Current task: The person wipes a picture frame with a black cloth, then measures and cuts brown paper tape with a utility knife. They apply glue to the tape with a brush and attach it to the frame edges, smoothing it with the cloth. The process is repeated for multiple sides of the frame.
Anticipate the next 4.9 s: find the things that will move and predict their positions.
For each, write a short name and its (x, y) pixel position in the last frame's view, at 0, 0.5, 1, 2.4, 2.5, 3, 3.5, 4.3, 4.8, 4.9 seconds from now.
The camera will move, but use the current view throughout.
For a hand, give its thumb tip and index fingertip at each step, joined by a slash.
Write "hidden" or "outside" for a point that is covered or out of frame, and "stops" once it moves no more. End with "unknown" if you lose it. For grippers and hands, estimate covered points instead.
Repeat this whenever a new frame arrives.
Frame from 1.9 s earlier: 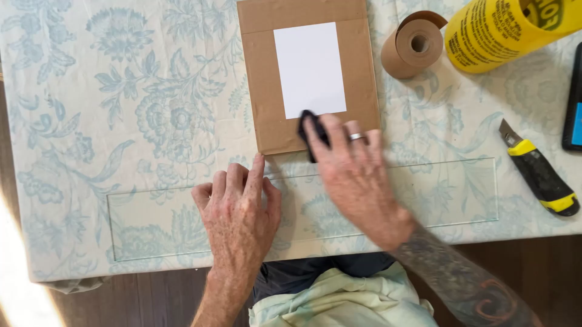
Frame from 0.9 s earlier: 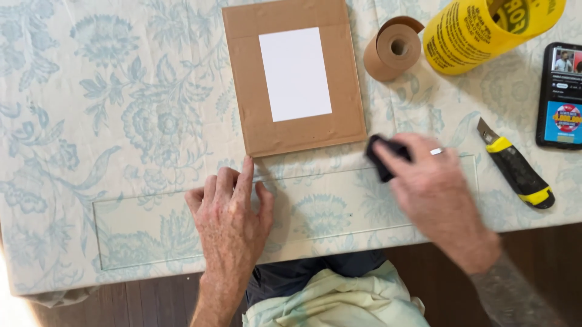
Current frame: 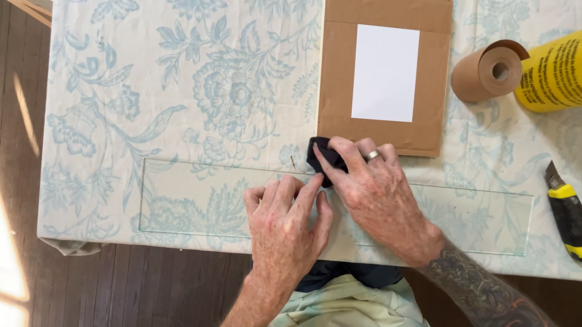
black cloth: (324, 159) (331, 155) (326, 135) (407, 138) (442, 145) (504, 148) (519, 160) stops
wooden frame with rainbow picture and brown taped back: (385, 73) (385, 73) (385, 73) (385, 73) (385, 73) (385, 73) (384, 73) (429, 29) (413, 68) (404, 67)
left hand: (319, 191)/(322, 177) (310, 196)/(308, 180) (310, 201)/(308, 184) (335, 196)/(325, 167) (333, 193)/(325, 164) (330, 157)/(317, 129) (344, 71)/(317, 69) (318, 43)/outside (301, 78)/outside (305, 90)/(281, 9)
right hand: (339, 165)/(318, 145) (348, 162)/(324, 138) (347, 141)/(322, 117) (421, 161)/(413, 121) (447, 170)/(446, 131) (511, 169)/(580, 95) (409, 122)/(451, 75) (561, 186)/outside (530, 226)/outside (513, 225)/outside

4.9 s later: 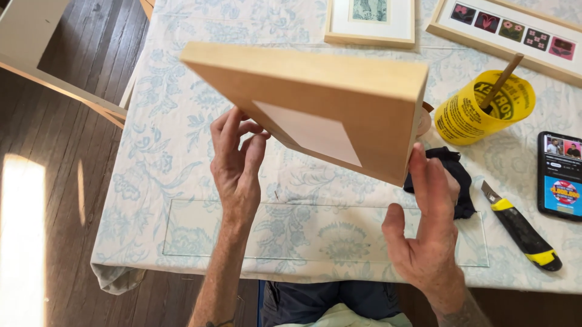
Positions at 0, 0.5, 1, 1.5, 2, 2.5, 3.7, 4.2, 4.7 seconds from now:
wooden frame with rainbow picture and brown taped back: (309, 123) (355, 152) (358, 165) (294, 239) (341, 163) (363, 150) outside outside outside
left hand: (256, 137)/(240, 103) (214, 188)/(265, 148) (283, 186)/(271, 139) (346, 209)/(382, 194) (241, 151)/(292, 144) (287, 139)/(321, 137) unknown
right hand: (396, 208)/(436, 164) (513, 222)/(485, 139) (462, 202)/(459, 148) (367, 264)/(352, 227) (377, 231)/(375, 192) (438, 238)/(427, 199) outside outside outside

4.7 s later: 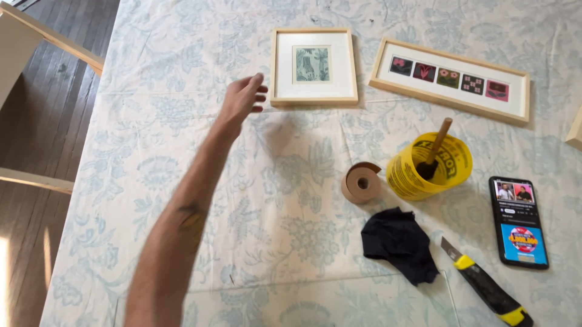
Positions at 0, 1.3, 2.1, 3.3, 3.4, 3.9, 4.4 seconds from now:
black cloth: (398, 243) (398, 243) (398, 243) (380, 234) (383, 236) (462, 195) (456, 205)
wooden frame with green print and red card on its white back: (313, 65) (233, 78) (263, 234) (273, 218) stops
roll of brown paper tape: (362, 183) (362, 183) (362, 183) (362, 183) (362, 183) (357, 195) (308, 289)
left hand: (262, 74)/(264, 81) (162, 86)/(228, 87) (243, 172)/(253, 179) (356, 211)/(346, 153) (372, 213)/(359, 155) (367, 214)/(357, 176) (319, 304)/(300, 261)
right hand: (509, 97)/(509, 40) (297, 103)/(297, 49) (281, 303)/(265, 297) (375, 261)/(382, 221) (387, 255)/(383, 231) (478, 201)/(497, 177) (303, 310)/(307, 262)

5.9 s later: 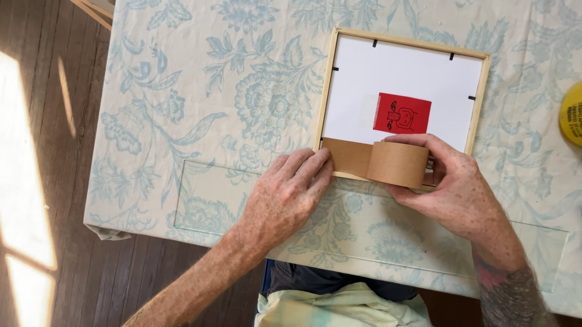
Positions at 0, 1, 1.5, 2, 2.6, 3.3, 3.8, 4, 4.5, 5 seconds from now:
roll of brown paper tape: (398, 164) (395, 164) (405, 165) (535, 186) (556, 194) hidden hidden hidden hidden hidden
left hand: (314, 176)/(327, 159) (326, 175)/(325, 161) (314, 179)/(327, 162) (320, 171)/(333, 160) (340, 178)/(333, 169) (334, 159)/(327, 156) stops
right hand: (386, 192)/(387, 143) (383, 194)/(384, 143) (399, 194)/(401, 143) (506, 212)/(515, 164) (518, 213)/(528, 168) (456, 191)/(455, 177) (463, 170)/(460, 161) (461, 166)/(459, 160) (457, 170)/(458, 160) (454, 184)/(460, 159)

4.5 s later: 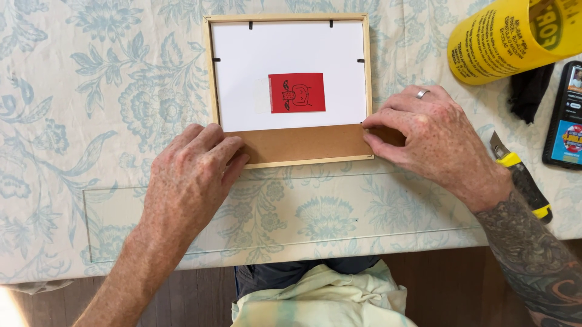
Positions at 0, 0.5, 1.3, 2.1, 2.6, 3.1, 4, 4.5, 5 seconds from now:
roll of brown paper tape: hidden hidden (469, 135) (512, 160) stops
left hand: (243, 151)/(235, 149) (241, 152)/(235, 148) (366, 143)/(361, 120) (433, 250)/(425, 206) (467, 214)/(460, 188) (459, 185)/(457, 170) (459, 172)/(449, 158) (455, 170)/(451, 157) (456, 167)/(456, 152)
right hand: (367, 134)/(366, 124) (367, 148)/(367, 122) (439, 142)/(473, 104) (476, 181)/(474, 169) (467, 212)/(471, 188) (459, 182)/(462, 163) (460, 162)/(463, 150) (459, 163)/(463, 152) (461, 164)/(466, 153)

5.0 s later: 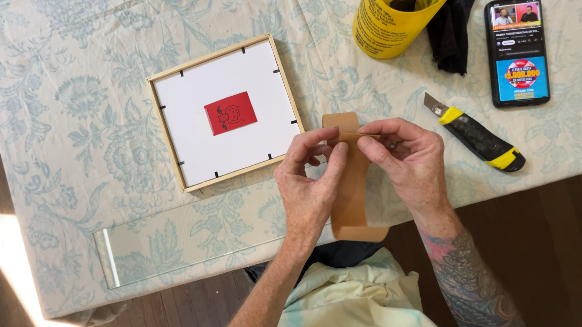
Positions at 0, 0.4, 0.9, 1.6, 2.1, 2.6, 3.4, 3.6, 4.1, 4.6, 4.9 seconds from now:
left hand: (343, 143)/(336, 131) (346, 148)/(339, 139) (347, 150)/(337, 139) (343, 155)/(332, 140) (336, 149)/(327, 139) (344, 154)/(334, 141) (356, 150)/(350, 149) (340, 147)/(336, 145) (353, 150)/(344, 155) (342, 149)/(341, 151) (340, 153)/(343, 159)
right hand: (358, 139)/(364, 128) (359, 141)/(365, 130) (355, 146)/(360, 132) (405, 144)/(402, 142) (366, 150)/(370, 141) (366, 147)/(368, 142) (365, 156)/(366, 151) (362, 154)/(363, 149) (360, 156)/(361, 152) (366, 155)/(364, 152) (382, 153)/(372, 143)

